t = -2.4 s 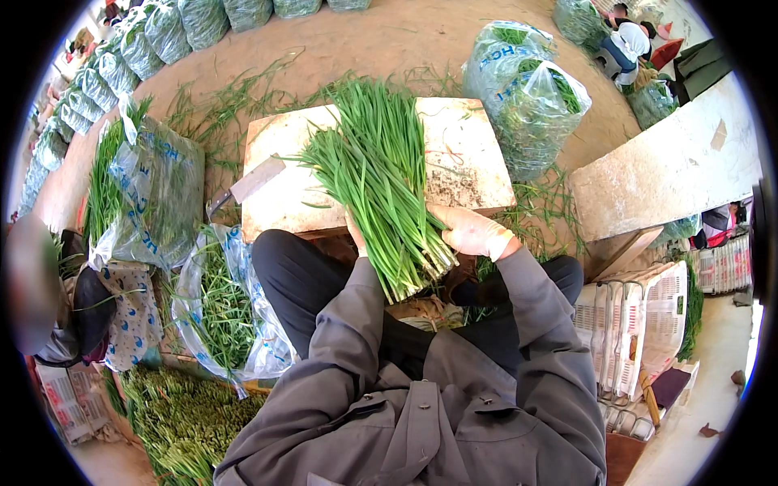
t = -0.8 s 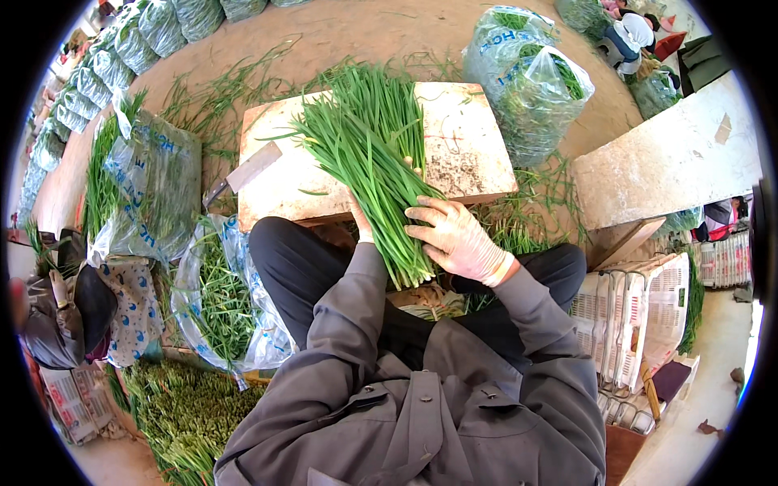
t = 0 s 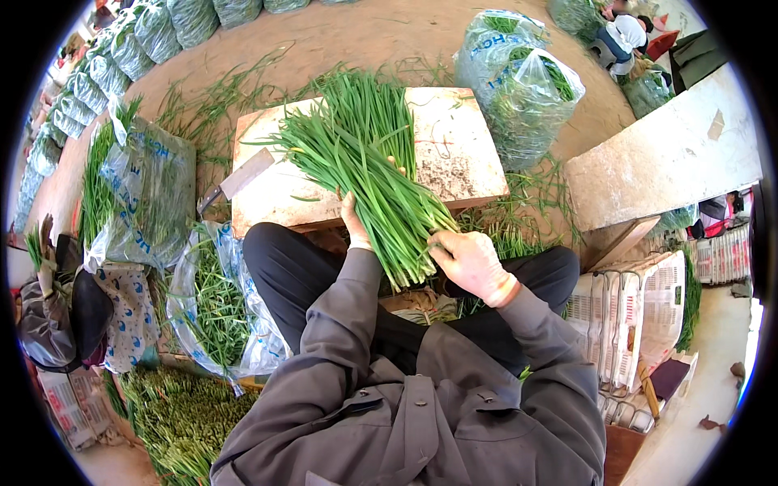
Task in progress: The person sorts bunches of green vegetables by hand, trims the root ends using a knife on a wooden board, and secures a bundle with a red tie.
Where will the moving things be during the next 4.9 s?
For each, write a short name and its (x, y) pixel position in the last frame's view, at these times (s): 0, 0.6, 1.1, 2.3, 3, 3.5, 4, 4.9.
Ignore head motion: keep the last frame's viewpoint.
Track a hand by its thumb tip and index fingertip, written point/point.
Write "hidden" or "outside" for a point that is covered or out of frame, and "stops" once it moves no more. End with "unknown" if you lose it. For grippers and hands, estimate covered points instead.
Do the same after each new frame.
bunch of long green stalks: (371, 194) (368, 191) (367, 194) (279, 207) (254, 184) (256, 182) (247, 189) (270, 170)
left hand: (350, 190)/(378, 157) (355, 192)/(379, 162) (357, 186)/(374, 173) (246, 180)/(277, 147) (227, 163)/(252, 136) (229, 170)/(246, 142) (225, 182)/(246, 160) (262, 169)/(282, 145)
right hand: (432, 250)/(437, 245) (428, 262)/(425, 260) (493, 291)/(489, 298) (433, 254)/(432, 245) (430, 247)/(427, 242) (458, 222)/(464, 221) (398, 150)/(402, 154) (310, 151)/(307, 153)

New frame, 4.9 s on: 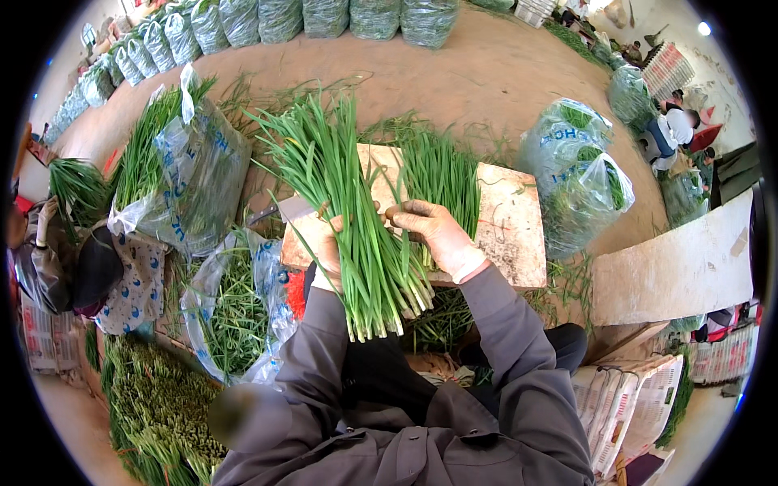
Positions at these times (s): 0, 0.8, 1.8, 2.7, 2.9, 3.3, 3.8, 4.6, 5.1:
bunch of long green stalks: (350, 219) (437, 255) (453, 276) (459, 273) (468, 305) (470, 290) (459, 282) (416, 257) (407, 253)
left hand: (344, 216)/(367, 197) (428, 273)/(464, 257) (462, 282)/(477, 271) (463, 272)/(478, 268) (463, 286)/(480, 280) (465, 281)/(485, 277) (442, 262)/(471, 264) (401, 237)/(431, 230) (388, 225)/(408, 216)
right hand: (398, 215)/(390, 213) (478, 184)/(465, 194) (519, 303)/(510, 291) (492, 284)/(501, 256) (459, 278)/(458, 263) (468, 259)/(462, 247) (471, 220)/(466, 214) (469, 326)/(464, 313) (521, 322)/(522, 309)

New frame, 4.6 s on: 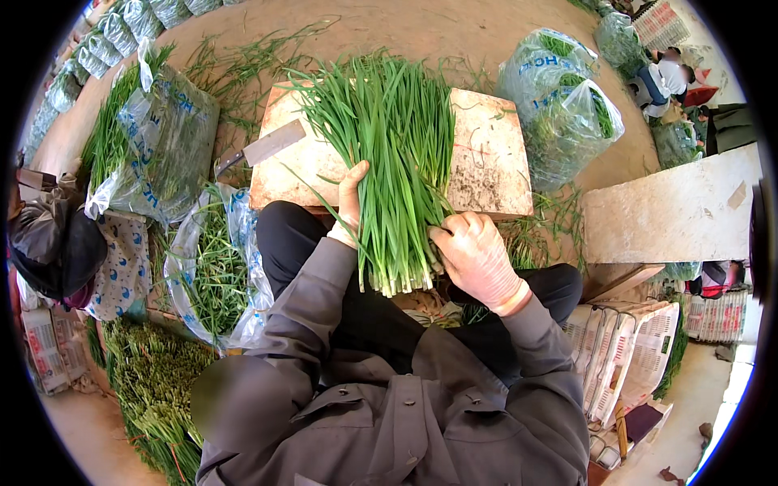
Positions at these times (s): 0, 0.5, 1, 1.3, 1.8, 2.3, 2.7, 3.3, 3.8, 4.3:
bunch of long green stalks: (382, 182) (372, 179) (349, 168) (349, 159) (310, 158) (330, 162) (339, 160) (337, 152) stops
left hand: (362, 161)/(397, 153) (348, 150)/(371, 140) (346, 152)/(359, 145) (357, 158)/(374, 148) (329, 156)/(334, 147) (329, 158)/(328, 153) (326, 148)/(319, 150) (351, 163)/(311, 150) (348, 180)/(315, 155) (345, 179)/(318, 156)
right hand: (445, 253)/(437, 238) (505, 250)/(505, 236) (441, 218)/(446, 203) (380, 221)/(411, 163) (345, 236)/(362, 166) (375, 194)/(373, 175) (384, 178)/(397, 166) (376, 183)/(380, 159) (408, 169)/(418, 139) (376, 180)/(370, 166)

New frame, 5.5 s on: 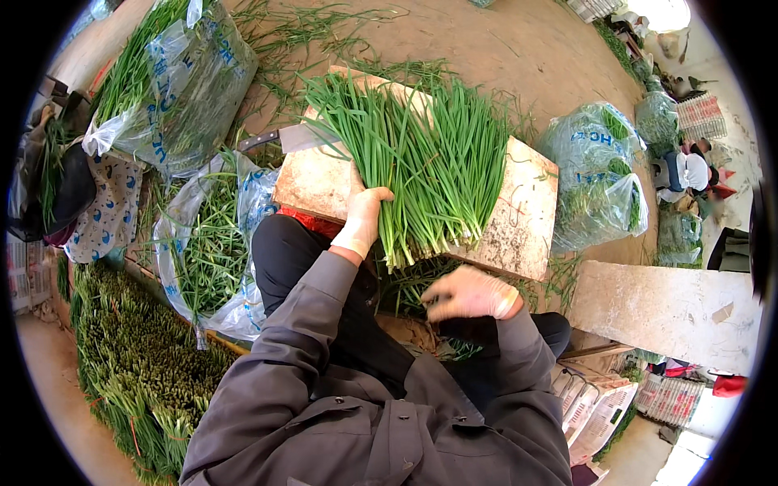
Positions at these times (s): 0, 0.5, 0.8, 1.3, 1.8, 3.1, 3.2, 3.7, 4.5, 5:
single green stalk: hidden hidden hidden hidden hidden (413, 187) (418, 186) (439, 280) (550, 177) (431, 190)
left hand: (388, 197)/(363, 155) (392, 195)/(365, 155) (392, 194)/(366, 154) (387, 179)/(367, 157) (385, 173)/(373, 155) (409, 181)/(381, 154) (406, 187)/(381, 155) (389, 195)/(379, 158) (402, 182)/(380, 157) (417, 178)/(385, 155)
right hand: (434, 293)/(436, 288) (441, 179)/(444, 174) (494, 156)/(490, 153) (527, 286)/(519, 272) (391, 254)/(409, 256) (419, 168)/(421, 166) (426, 170)/(428, 166) (441, 276)/(441, 272) (568, 143)/(562, 140) (445, 167)/(445, 165)

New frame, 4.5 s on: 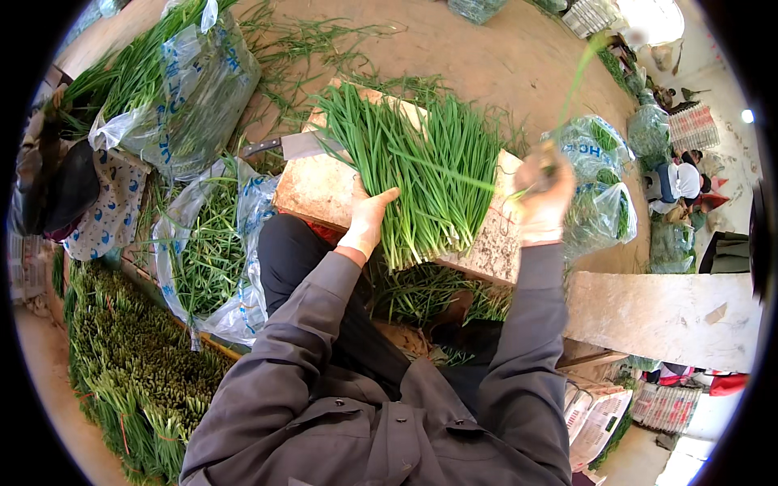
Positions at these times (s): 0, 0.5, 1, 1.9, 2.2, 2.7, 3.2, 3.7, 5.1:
single green stalk: (535, 182) (423, 197) hidden hidden hidden hidden hidden hidden hidden
left hand: (396, 191)/(375, 167) (409, 186)/(380, 164) (389, 207)/(369, 169) (385, 201)/(379, 171) (385, 201)/(376, 173) (395, 196)/(379, 170) (401, 199)/(382, 172) (380, 187)/(371, 172) (390, 199)/(379, 170)
right hand: (551, 150)/(546, 147) (436, 175)/(436, 173) (406, 274)/(407, 275) (422, 228)/(425, 217) (411, 222)/(422, 217) (440, 207)/(439, 205) (431, 233)/(445, 226) (427, 291)/(427, 289) (406, 243)/(408, 241)

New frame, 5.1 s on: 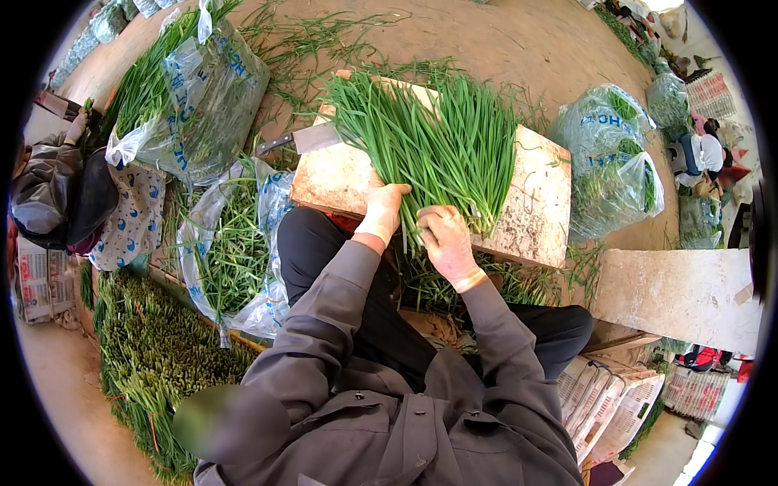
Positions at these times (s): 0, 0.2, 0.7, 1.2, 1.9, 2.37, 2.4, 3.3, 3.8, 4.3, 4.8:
bunch of long green stalks: (401, 160) (398, 162) (402, 158) (395, 162) (382, 167) (382, 168) (380, 168) (375, 169) (374, 171) (381, 169) (382, 169)
left hand: (406, 185)/(393, 156) (401, 188)/(388, 159) (404, 184)/(393, 158) (398, 169)/(381, 159) (364, 190)/(367, 181) (372, 204)/(363, 180) (370, 204)/(362, 180) (364, 195)/(363, 184) (380, 216)/(374, 195) (379, 216)/(386, 207) (379, 214)/(385, 206)
right hand: (424, 227)/(426, 224) (436, 281)/(430, 278) (414, 242)/(422, 239) (448, 313)/(454, 304) (408, 256)/(423, 238) (393, 266)/(394, 256) (394, 269)/(395, 260) (401, 242)/(388, 240) (391, 236)/(377, 234) (413, 263)/(412, 260) (418, 265)/(411, 265)

